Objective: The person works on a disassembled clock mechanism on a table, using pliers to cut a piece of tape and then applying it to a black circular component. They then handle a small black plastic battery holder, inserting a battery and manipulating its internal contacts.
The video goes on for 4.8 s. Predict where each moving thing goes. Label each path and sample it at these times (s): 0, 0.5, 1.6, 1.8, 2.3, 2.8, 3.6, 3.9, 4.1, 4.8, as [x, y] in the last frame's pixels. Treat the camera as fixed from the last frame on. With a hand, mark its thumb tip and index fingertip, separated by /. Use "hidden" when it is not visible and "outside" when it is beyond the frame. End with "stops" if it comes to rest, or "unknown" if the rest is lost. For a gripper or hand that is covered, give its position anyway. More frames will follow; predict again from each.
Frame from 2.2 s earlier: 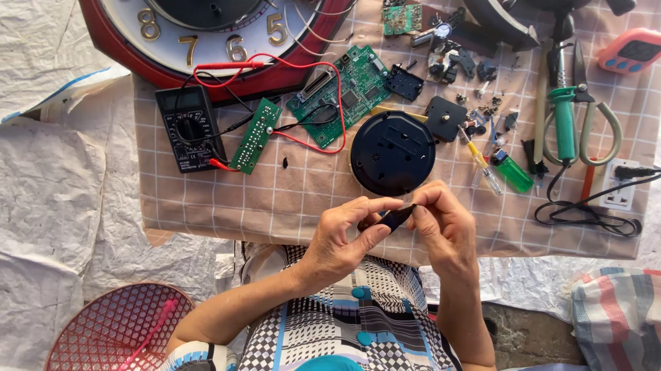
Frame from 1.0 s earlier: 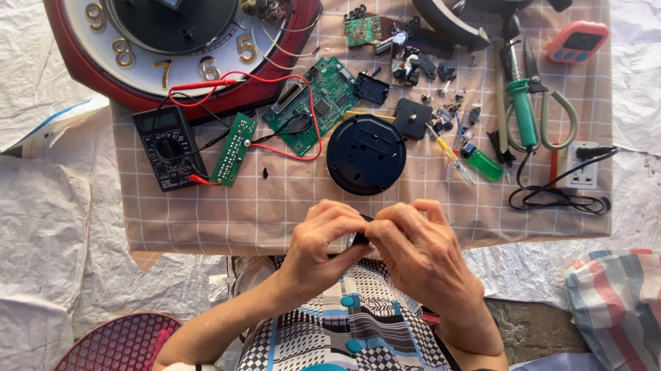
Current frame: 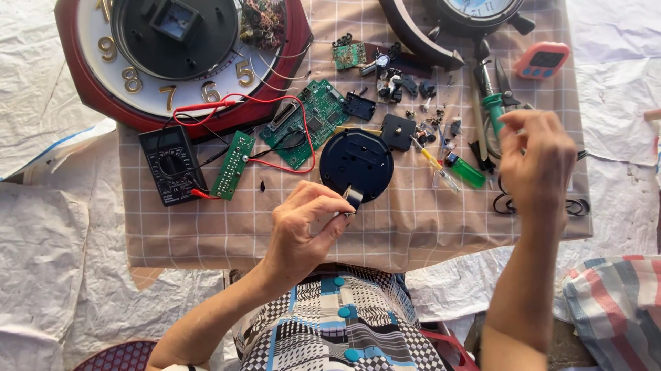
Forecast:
roll of black tape: [352, 198] [326, 182] [319, 161] [324, 166] [329, 173] [338, 179] [316, 155] [293, 144] [286, 145] [264, 136]
scissors with gray-green handles: [506, 93] [508, 100] [477, 149] [426, 163] [396, 165] [396, 175] [475, 158] [461, 155] stops
small piece of black tape: hidden hidden hidden hidden hidden hidden [312, 142] [292, 130] [283, 130] [365, 177]
left hand: [348, 220]/[352, 213] [321, 187]/[323, 179] [309, 151]/[308, 146] [320, 158]/[318, 153] [343, 172]/[339, 160] [350, 172]/[347, 162] [306, 159]/[302, 152] [292, 141]/[288, 137] [285, 135]/[280, 131] [354, 175]/[353, 150]
right hand: [509, 128]/[506, 121] [497, 137]/[524, 121] [460, 162]/[495, 142] [411, 195]/[450, 164] [386, 195]/[426, 163] [380, 209]/[426, 175] [464, 173]/[486, 175] [458, 175]/[481, 171] [458, 176]/[481, 169] [404, 179]/[385, 173]

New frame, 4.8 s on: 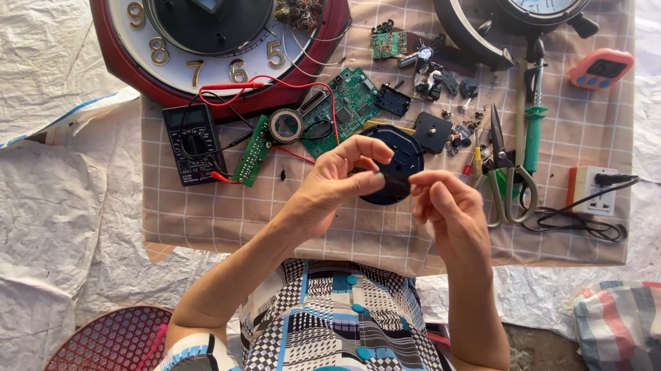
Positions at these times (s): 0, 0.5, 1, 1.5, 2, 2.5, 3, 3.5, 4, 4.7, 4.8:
small piece of black tape: [396, 181] [431, 198] [436, 190] [430, 173] [424, 174] [421, 174] hidden hidden hidden hidden hidden
left hand: [387, 181]/[387, 151] [439, 201]/[460, 119] [429, 193]/[474, 133] [417, 167]/[435, 161] [410, 147]/[429, 164] [406, 154]/[422, 163] [408, 154]/[422, 161] [407, 154]/[420, 161] [406, 150]/[430, 154] [407, 150]/[425, 158] [405, 153]/[422, 158]
right hand: [437, 187]/[415, 178] [440, 199]/[429, 195] [446, 190]/[446, 191] [435, 172]/[434, 175] [427, 169]/[426, 177] [423, 169]/[422, 176] [437, 175]/[434, 167] [432, 184]/[434, 168] [414, 197]/[406, 182] [404, 201]/[398, 195] [414, 196]/[410, 187]

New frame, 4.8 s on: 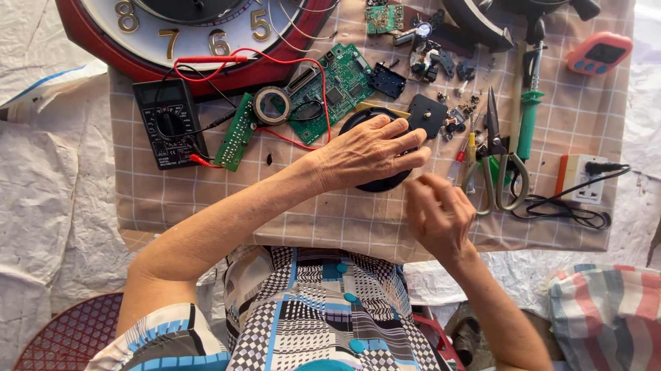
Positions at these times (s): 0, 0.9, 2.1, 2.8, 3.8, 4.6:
roll of black tape: [272, 105] [272, 105] [272, 105] [272, 105] [272, 105] [304, 164]
round black and yellow clock: [377, 149] [373, 157] [366, 139] [371, 140] [357, 139] [357, 139]
left hand: [407, 144]/[425, 151] [405, 151]/[423, 150] [333, 125]/[342, 104] [335, 127]/[346, 105] [247, 127]/[251, 108] [266, 198]/[274, 178]
right hand: [413, 188]/[409, 180] [403, 184]/[409, 165] [405, 151]/[407, 127] [414, 151]/[411, 127] [434, 160]/[433, 137] [418, 205]/[418, 187]

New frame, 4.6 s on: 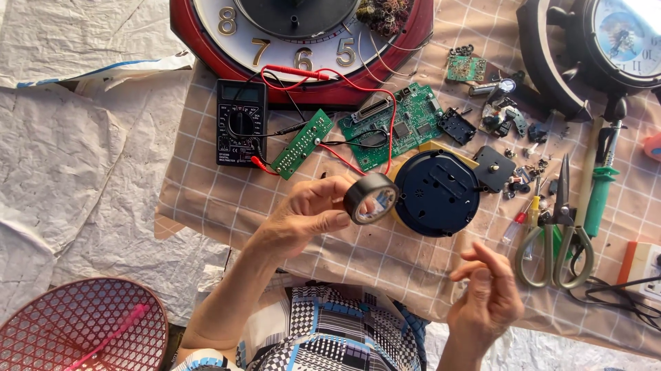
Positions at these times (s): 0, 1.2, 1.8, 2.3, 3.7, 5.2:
roll of black tape: [372, 199] [401, 241] [388, 238] [391, 244] [396, 258] [430, 290]
left hand: [347, 225]/[356, 207] [395, 251]/[407, 240] [411, 260]/[401, 244] [411, 269]/[402, 252] [409, 284]/[404, 271] [441, 293]/[450, 285]
right hand: [477, 268]/[480, 249] [417, 247]/[409, 225] [405, 251]/[418, 241] [414, 250]/[419, 253] [425, 250]/[434, 255] [444, 287]/[453, 286]

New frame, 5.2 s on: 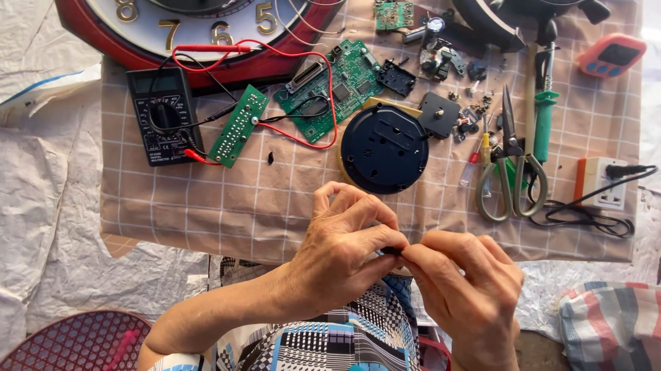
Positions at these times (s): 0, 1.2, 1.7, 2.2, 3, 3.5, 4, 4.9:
roll of black tape: [390, 258] [395, 247] [404, 232] [396, 124] [386, 113] [401, 146] [402, 163] [402, 174]
scissors with gray-green handles: [511, 157] [511, 157] [511, 157] [512, 154] [527, 183] [485, 174] [472, 178] [467, 187]
left hand: [398, 259]/[404, 249] [414, 249]/[421, 245] [426, 236]/[437, 228] [423, 134]/[429, 120] [417, 100]/[412, 85] [437, 145]/[436, 131] [443, 162]/[444, 151] [448, 173]/[445, 160]
right hand: [400, 252]/[406, 250] [422, 255]/[432, 238] [511, 192]/[542, 173] [500, 190]/[530, 170] [478, 217]/[532, 192] [453, 221]/[517, 179] [446, 219]/[508, 190] [444, 231]/[498, 199]

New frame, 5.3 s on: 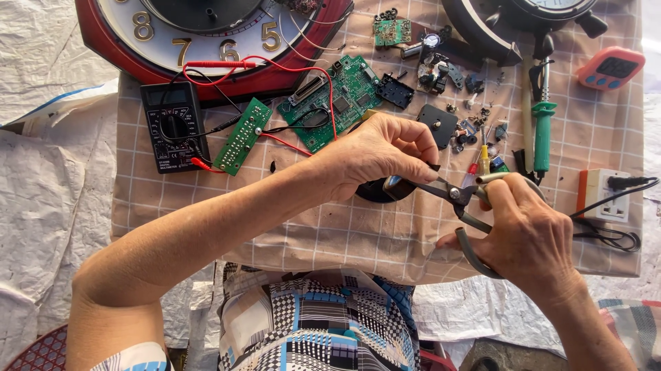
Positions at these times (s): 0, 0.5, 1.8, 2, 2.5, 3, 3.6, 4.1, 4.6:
roll of black tape: [399, 185] [397, 178] [308, 86] [307, 72] stops
scissors with gray-green handles: [459, 197] [464, 206] [545, 159] [540, 151] stops
small piece of black tape: hidden [435, 155] [302, 62] [302, 86] [318, 153] [319, 158] [323, 135] stops
left hand: [433, 179]/[431, 167] [431, 169]/[431, 152] [307, 71]/[298, 66] [306, 94]/[296, 81] [323, 161]/[315, 147] [326, 168]/[320, 151] [310, 144]/[316, 128] [314, 154]/[313, 114] [318, 165]/[319, 119]
right hand: [435, 243]/[489, 208] [441, 254]/[491, 217] [519, 176]/[540, 170] [481, 174]/[498, 165] [340, 171]/[343, 146] [339, 160]/[332, 149] [333, 124]/[333, 129] stops

